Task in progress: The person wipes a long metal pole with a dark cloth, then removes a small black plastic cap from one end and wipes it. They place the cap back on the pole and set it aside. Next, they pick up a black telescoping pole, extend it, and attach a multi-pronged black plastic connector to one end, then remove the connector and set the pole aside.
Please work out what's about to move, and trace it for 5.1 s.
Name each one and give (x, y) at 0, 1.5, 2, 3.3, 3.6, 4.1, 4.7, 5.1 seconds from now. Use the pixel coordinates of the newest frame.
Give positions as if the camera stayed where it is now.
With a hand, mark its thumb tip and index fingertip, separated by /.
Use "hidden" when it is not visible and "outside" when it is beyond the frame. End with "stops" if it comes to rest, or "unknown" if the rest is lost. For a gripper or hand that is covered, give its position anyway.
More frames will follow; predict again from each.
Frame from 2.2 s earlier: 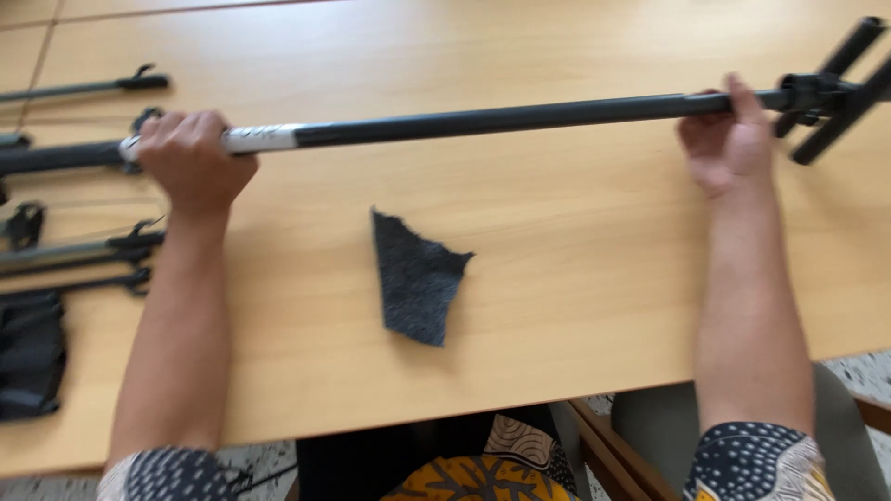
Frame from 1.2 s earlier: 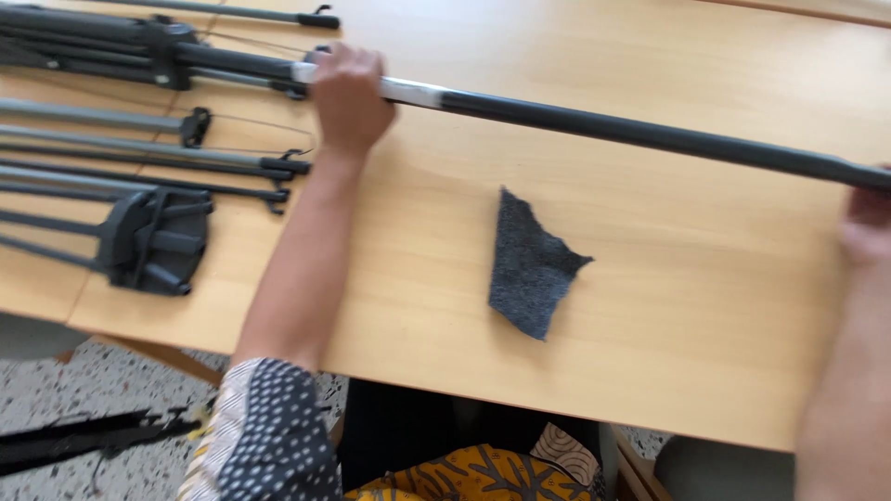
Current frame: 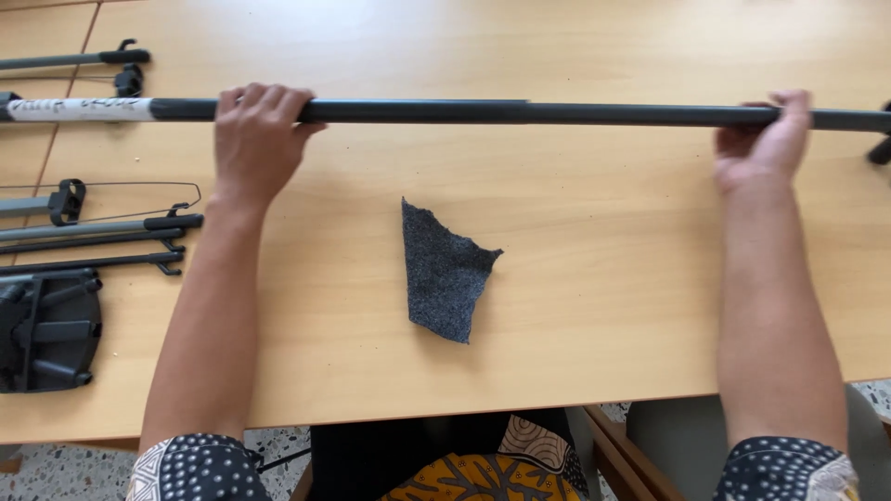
black stand tube with white label: (153, 109) outside outside outside (154, 72) stops
long black pole with clamp collar: (696, 116) hidden (565, 46) (647, 92) (627, 83) (581, 64) (512, 82) (444, 88)
black twin-tube connector: (881, 136) hidden hidden hidden hidden (841, 12) (757, 28) (639, 51)
black slotted twin-tube connector: hidden hidden hidden hidden hidden hidden (890, 16) (815, 28)
dark grey cloth: (445, 273) (445, 273) (445, 273) (445, 273) (445, 273) (445, 273) (446, 286) (504, 228)
left hand: (326, 122)/(311, 98) (82, 5)/(82, 16) (106, 30)/(112, 26) (239, 96)/(247, 52) (379, 102)/(371, 54) (309, 121)/(292, 123) (216, 146)/(210, 161) (46, 133)/(27, 154)

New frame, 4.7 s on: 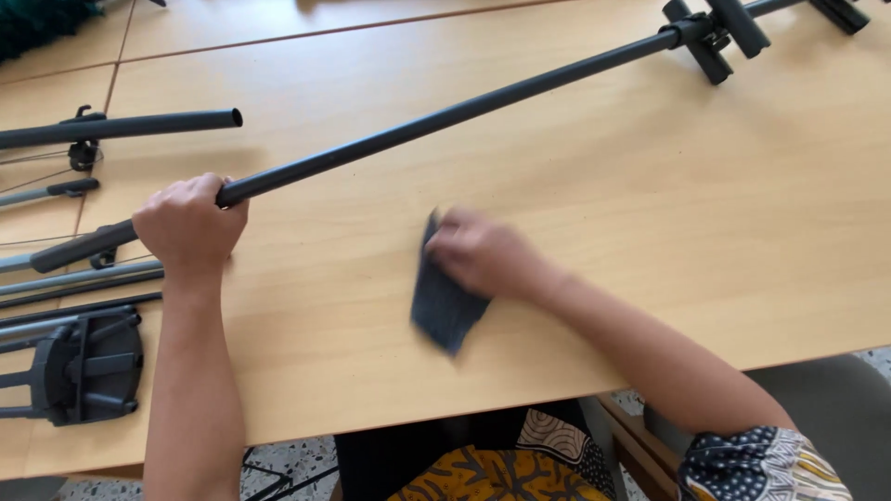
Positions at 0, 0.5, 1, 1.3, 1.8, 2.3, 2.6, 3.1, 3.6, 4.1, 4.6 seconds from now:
long black pole with clamp collar: (494, 99) (432, 109) (409, 140) (387, 169) (356, 176) (334, 178) (354, 183) (363, 200) (351, 196) (364, 190) (356, 188)
black twin-tube connector: (716, 31) (612, 58) (577, 89) (539, 119) (496, 143) (483, 141) (484, 164) (515, 167) (493, 149) (497, 131) (488, 130)
black slotted twin-tube connector: (835, 10) (774, 23) (763, 44) (736, 68) (706, 94) (699, 91) (721, 142) (740, 122) (703, 85) (686, 68) (668, 64)
dark grey cloth: (447, 295) (485, 242) stops
left hand: (224, 184)/(219, 198) (68, 187)/(52, 207) (113, 247)/(97, 253) (394, 190)/(374, 143) (411, 178)/(377, 175) (396, 180)/(353, 187) (388, 188)/(374, 189) (401, 200)/(391, 207) (390, 191)/(381, 196) (407, 182)/(395, 187) (401, 177)/(389, 182)
right hand: (438, 258)/(431, 248) (645, 102)/(687, 60) (590, 100)/(600, 92) (545, 137)/(558, 131) (567, 141)/(571, 122) (546, 135)/(565, 120) (522, 165)/(529, 160) (536, 149)/(542, 154) (524, 167)/(529, 144) (495, 163)/(519, 161) (505, 148)/(518, 135)

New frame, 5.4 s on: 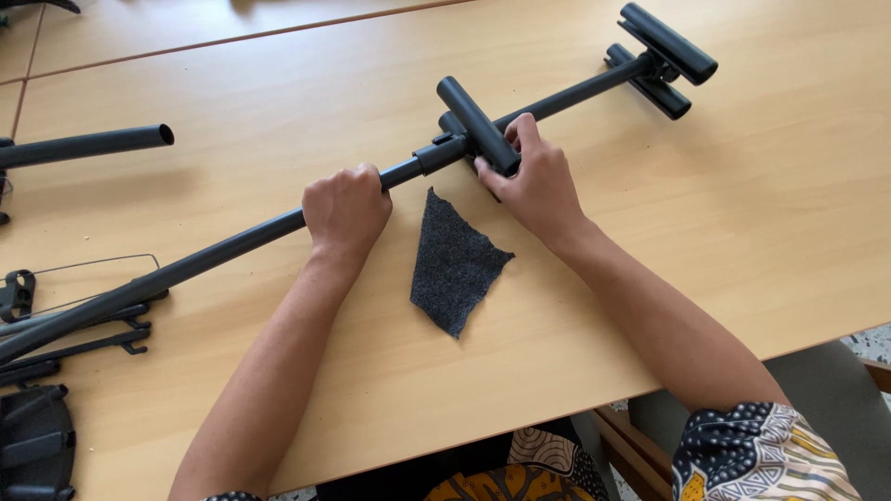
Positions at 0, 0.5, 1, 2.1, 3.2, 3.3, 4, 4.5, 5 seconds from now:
long black pole with clamp collar: (330, 206) (334, 205) (315, 202) (263, 192) (272, 207) (274, 208) (275, 210) (265, 207) (272, 207)
black twin-tube connector: (476, 135) (490, 127) (616, 81) (618, 68) (591, 82) (592, 89) (594, 87) (572, 95) (572, 98)
black slotted twin-tube connector: (660, 61) (672, 57) (654, 47) (666, 58) (627, 62) (626, 71) (633, 63) (623, 77) (616, 77)
small black plastic end cap: hidden hidden hidden (697, 44) hidden hidden hidden (638, 70) (634, 73)
left hand: (376, 193)/(364, 198) (381, 192)/(368, 196) (334, 190)/(343, 205) (284, 147)/(294, 181) (292, 205)/(291, 214) (293, 207)/(294, 217) stops
right hand: (478, 161)/(508, 144) (493, 143)/(519, 132) (631, 89)/(657, 81) (683, 60)/(681, 50) (626, 90)/(647, 83) (625, 96)/(645, 83) (630, 81)/(639, 72) (636, 85)/(657, 41) (614, 93)/(643, 72)

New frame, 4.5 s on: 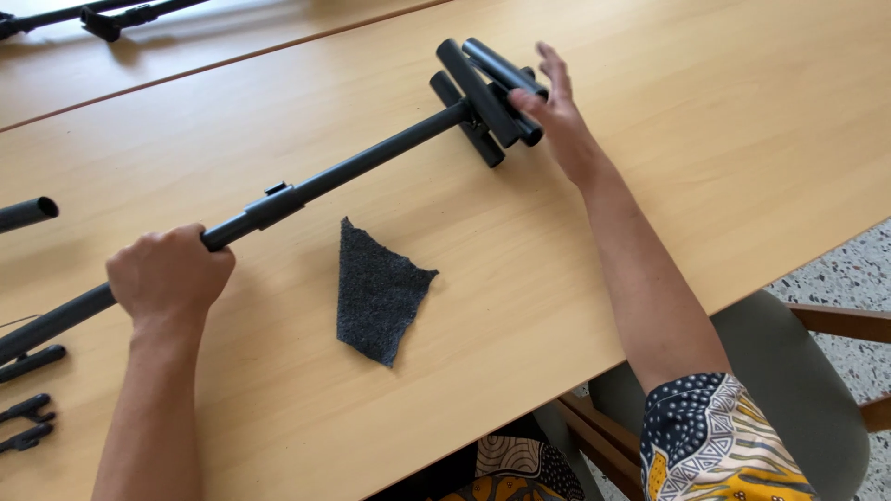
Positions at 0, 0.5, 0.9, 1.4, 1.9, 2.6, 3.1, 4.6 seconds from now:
black twin-tube connector: (472, 106) (473, 109) (478, 105) (475, 105) (485, 105) (497, 108) (475, 107) (462, 102)
black slotted twin-tube connector: (507, 86) (507, 85) (510, 83) (511, 82) (521, 80) (537, 88) (512, 91) (492, 76)
small black plastic end cap: (528, 75) (525, 79) (530, 73) (530, 71) (540, 74) (559, 80) (538, 81) (512, 65)
left hand: (196, 259)/(200, 272) (200, 264)/(203, 276) (211, 264)/(216, 277) (209, 265)/(215, 279) (217, 261)/(222, 277) (187, 257)/(186, 268) (171, 265)/(170, 268) (211, 269)/(221, 289)
right hand: (514, 94)/(534, 48) (507, 101)/(531, 77) (509, 111)/(532, 92) (520, 110)/(534, 71) (518, 104)/(533, 67) (554, 63)/(522, 82) (540, 101)/(533, 112) (496, 116)/(535, 67)

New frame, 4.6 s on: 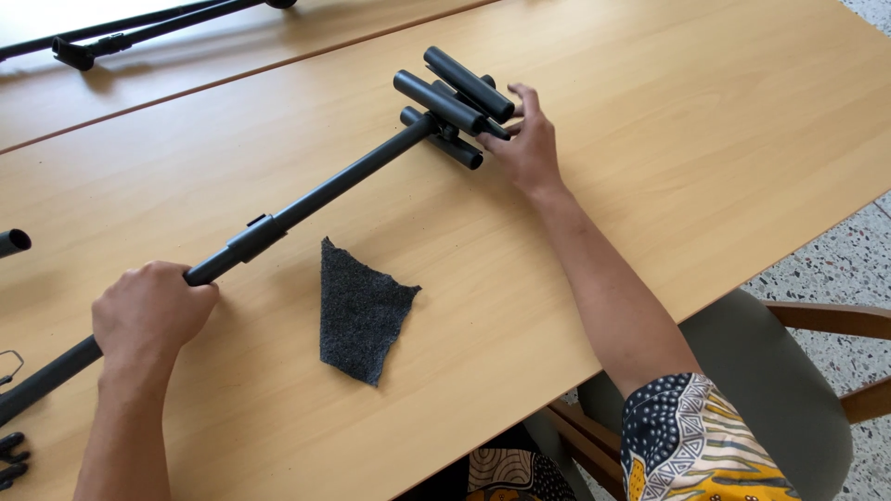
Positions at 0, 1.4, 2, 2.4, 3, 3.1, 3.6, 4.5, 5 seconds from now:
long black pole with clamp collar: (160, 302) (163, 301) (166, 306) (164, 308) (152, 296) (148, 299) (133, 307) (109, 313) (145, 312)
black twin-tube connector: (440, 120) (452, 118) (459, 140) (454, 140) (479, 138) (485, 133) (495, 121) (446, 130) (291, 211)
black slotted twin-tube connector: (468, 95) (498, 81) (496, 126) (492, 137) (513, 109) (510, 115) (521, 103) (467, 117) (319, 195)
small black plastic end cap: (486, 84) hidden (517, 110) (511, 107) (527, 104) (531, 103) (558, 99) (503, 103) (522, 84)
left hand: (193, 296)/(204, 315) (209, 309)/(197, 332) (210, 317)/(173, 341) (207, 316)/(173, 341) (217, 286)/(188, 300) (218, 284)/(184, 307) (205, 293)/(172, 323) (187, 291)/(157, 321) (217, 286)/(194, 327)
right hand: (473, 133)/(508, 85) (484, 122)/(510, 68) (507, 115)/(500, 95) (501, 123)/(496, 108) (530, 85)/(529, 107) (541, 82)/(542, 106) (565, 62)/(569, 95) (487, 108)/(467, 102) (405, 161)/(396, 159)

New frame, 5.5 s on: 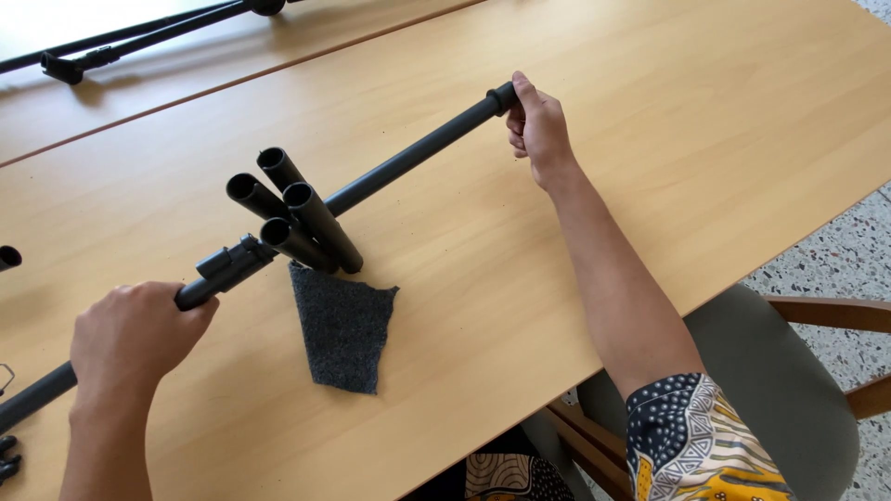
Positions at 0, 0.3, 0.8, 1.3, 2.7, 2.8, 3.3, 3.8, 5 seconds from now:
long black pole with clamp collar: (139, 328) (151, 329) (131, 339) (134, 334) (45, 364) (45, 363) (7, 374) (7, 374) (65, 367)
black twin-tube connector: (278, 223) (292, 226) (271, 236) (239, 269) (155, 287) (158, 286) (153, 286) (153, 286) (215, 286)
black slotted twin-tube connector: (309, 209) (324, 212) (304, 223) (272, 243) (194, 272) (197, 271) (190, 268) (190, 268) (252, 278)
small black plastic end cap: (505, 96) (518, 102) (512, 108) (476, 127) (456, 142) (457, 142) (450, 150) stops
left hand: (207, 300)/(179, 343) (214, 304)/(186, 343) (198, 324)/(176, 355) (305, 302)/(278, 230) (412, 179)/(393, 179) (411, 170)/(395, 172) (403, 150)/(408, 115) (61, 329)/(54, 259) (183, 330)/(160, 323)
right hand: (518, 71)/(509, 108) (519, 78)/(534, 110) (511, 84)/(529, 111) (480, 110)/(488, 130) (468, 132)/(452, 124) (460, 142)/(458, 116) (452, 155)/(450, 107) (330, 231)/(323, 189) (240, 318)/(203, 219)

